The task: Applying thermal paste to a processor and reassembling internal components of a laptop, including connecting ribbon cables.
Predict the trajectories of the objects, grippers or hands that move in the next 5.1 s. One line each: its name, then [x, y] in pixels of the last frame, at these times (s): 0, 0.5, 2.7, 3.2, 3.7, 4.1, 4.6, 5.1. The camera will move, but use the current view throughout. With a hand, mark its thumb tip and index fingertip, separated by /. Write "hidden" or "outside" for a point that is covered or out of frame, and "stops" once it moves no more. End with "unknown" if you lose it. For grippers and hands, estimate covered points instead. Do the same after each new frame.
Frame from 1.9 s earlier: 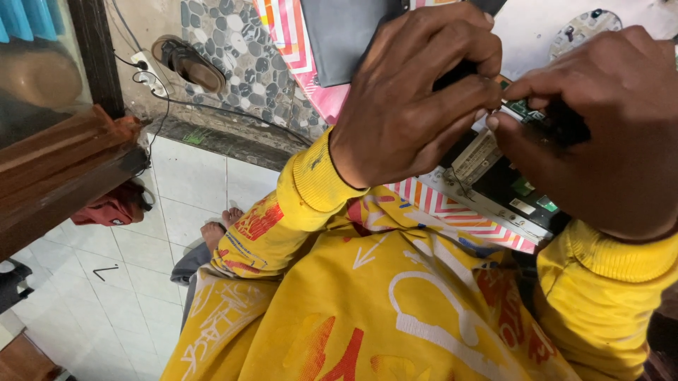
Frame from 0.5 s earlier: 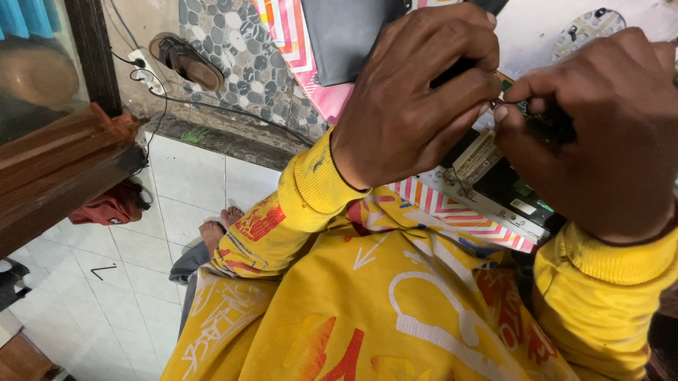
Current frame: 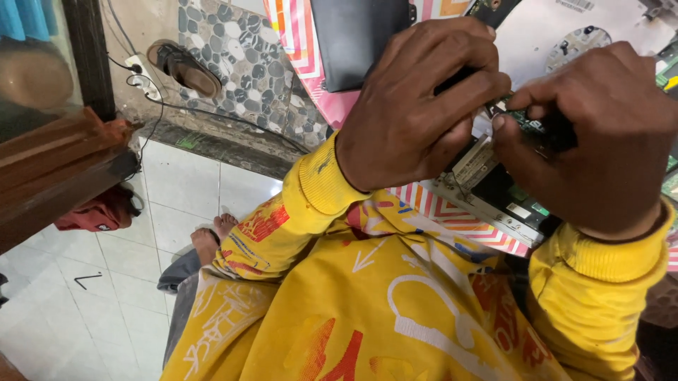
perforated metal bracket: hidden outside outside outside hidden [572, 205] [561, 189] [562, 184]
left hand: [477, 117]/[503, 83] [463, 113]/[493, 69] [578, 66]/outside outside unknown

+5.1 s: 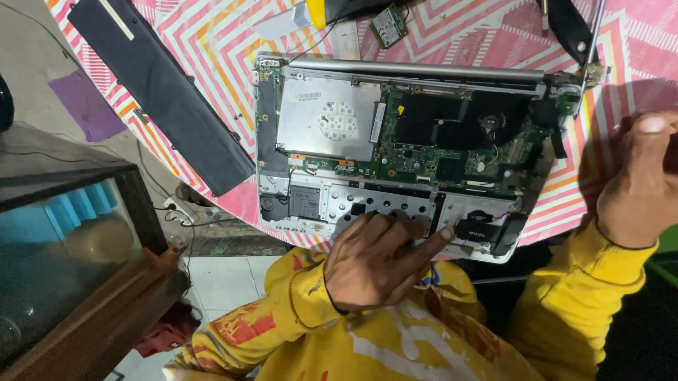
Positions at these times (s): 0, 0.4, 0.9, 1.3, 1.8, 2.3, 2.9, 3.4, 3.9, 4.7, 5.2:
perforated metal bracket: [381, 212] [392, 214] [386, 209] [384, 210] [391, 226] [379, 220] [377, 223] [380, 217] [387, 215] stops
left hand: [427, 254]/[447, 228] [406, 249]/[425, 223] [410, 255]/[418, 240] [410, 250]/[421, 220] [406, 253]/[400, 205] [395, 256]/[397, 250] [365, 254]/[369, 239] [334, 240]/[334, 229] [330, 234]/[334, 226] [337, 225]/[338, 222] [335, 225]/[337, 225]
right hand: [656, 121]/[634, 137] [657, 120]/[640, 129] [652, 120]/[641, 124] [650, 127]/[626, 133] [611, 151]/[618, 138] [638, 130]/[621, 144] [473, 273]/[461, 266] [446, 256]/[452, 245] [460, 260]/[473, 257] [486, 251]/[494, 245] [485, 251]/[494, 246]

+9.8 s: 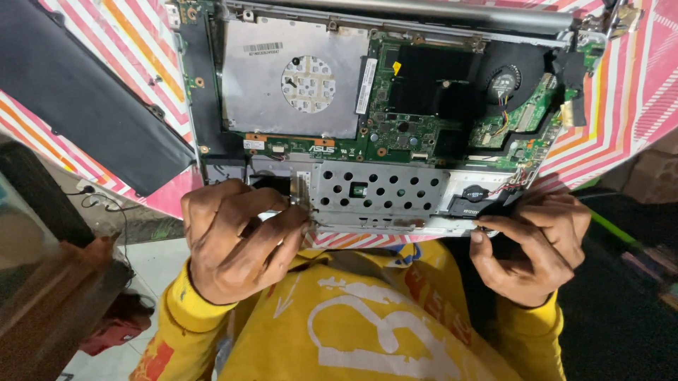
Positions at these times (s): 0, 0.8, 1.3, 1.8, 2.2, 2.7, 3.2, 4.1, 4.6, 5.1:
perforated metal bracket: [380, 193] [393, 195] [388, 198] [393, 200] [377, 199] [375, 196] [375, 196] [390, 198] [410, 193] [395, 197]
left hand: [300, 215]/[302, 213] [287, 233]/[286, 210] [287, 233]/[285, 217] [292, 230]/[290, 222] [297, 230]/[290, 212] [295, 226]/[288, 217] [295, 224]/[289, 214] [271, 230]/[271, 221] stops
right hand: [476, 228]/[487, 217] [493, 227]/[499, 218] [497, 226]/[500, 215] [499, 225]/[505, 222] [479, 227]/[491, 218] [470, 224]/[483, 215] [471, 228]/[484, 217] [499, 225]/[503, 221] [524, 217]/[518, 218] [503, 225]/[510, 216]

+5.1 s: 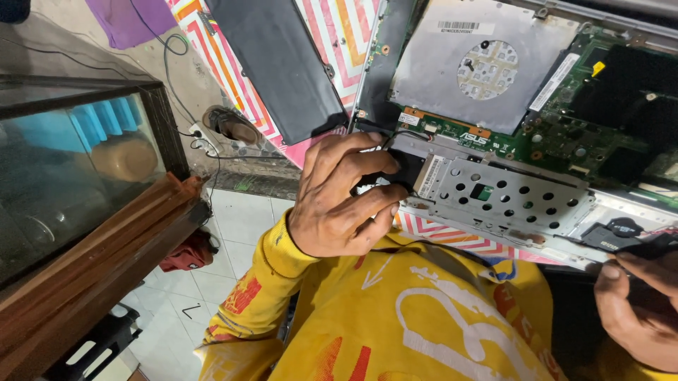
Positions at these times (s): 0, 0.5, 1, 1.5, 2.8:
right hand: [617, 264]/[630, 256] [605, 252]/[624, 249] [600, 257]/[629, 252] [601, 251]/[622, 248] [589, 252]/[607, 252]

